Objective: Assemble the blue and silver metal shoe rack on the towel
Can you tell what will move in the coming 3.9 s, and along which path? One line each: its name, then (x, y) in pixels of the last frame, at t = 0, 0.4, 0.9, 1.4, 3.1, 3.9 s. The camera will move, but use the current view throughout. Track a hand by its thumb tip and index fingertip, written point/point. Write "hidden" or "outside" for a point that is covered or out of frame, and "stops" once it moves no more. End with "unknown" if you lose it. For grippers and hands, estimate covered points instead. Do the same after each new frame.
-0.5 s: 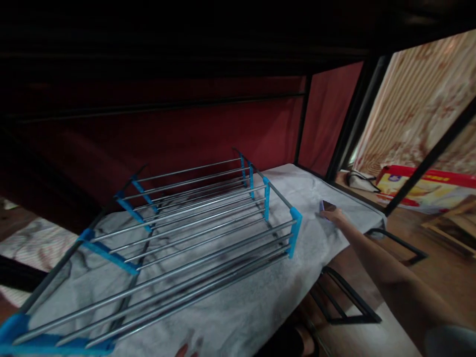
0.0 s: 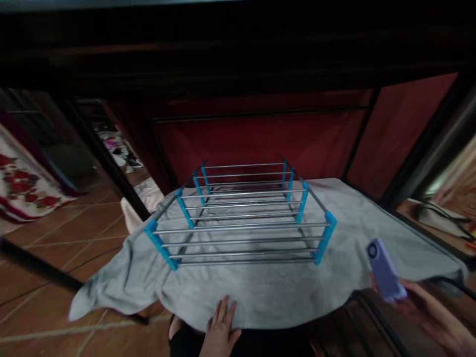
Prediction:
smartphone in purple case: (337, 249) (302, 264) (248, 286) (242, 294) hidden (348, 251)
left hand: (237, 330)/(238, 313) (242, 304)/(251, 294) (213, 293)/(240, 289) (215, 292)/(235, 293) (174, 274)/(176, 267) (179, 271)/(178, 270)

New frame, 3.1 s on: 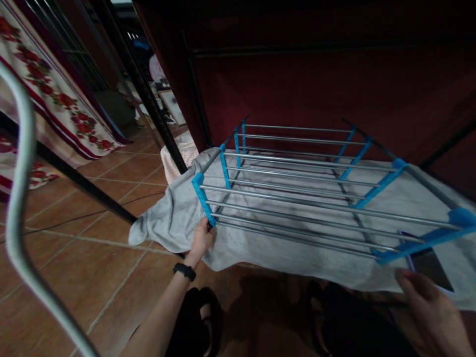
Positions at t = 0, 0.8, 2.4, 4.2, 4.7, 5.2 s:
blue and silver metal shoe rack: (297, 193) (292, 192) (279, 187) (284, 187) stops
left hand: (213, 229)/(214, 223) (217, 227)/(216, 226) (228, 234)/(228, 231) (251, 231)/(252, 225) (254, 234)/(256, 229) (254, 233)/(255, 229)

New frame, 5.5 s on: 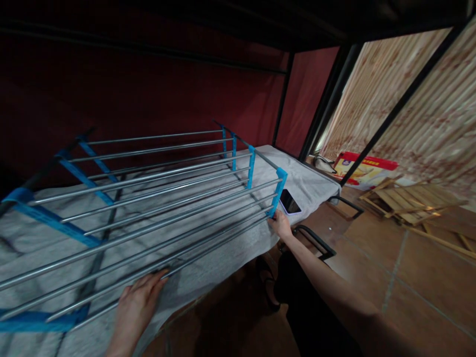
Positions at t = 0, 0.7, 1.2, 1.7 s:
blue and silver metal shoe rack: (177, 210) (188, 208) (190, 205) (191, 205)
left hand: (164, 281)/(167, 273) (166, 283)/(171, 274) (66, 348)/(64, 341) (85, 331)/(84, 321)
right hand: (270, 220)/(269, 216) (226, 249)/(219, 245) stops

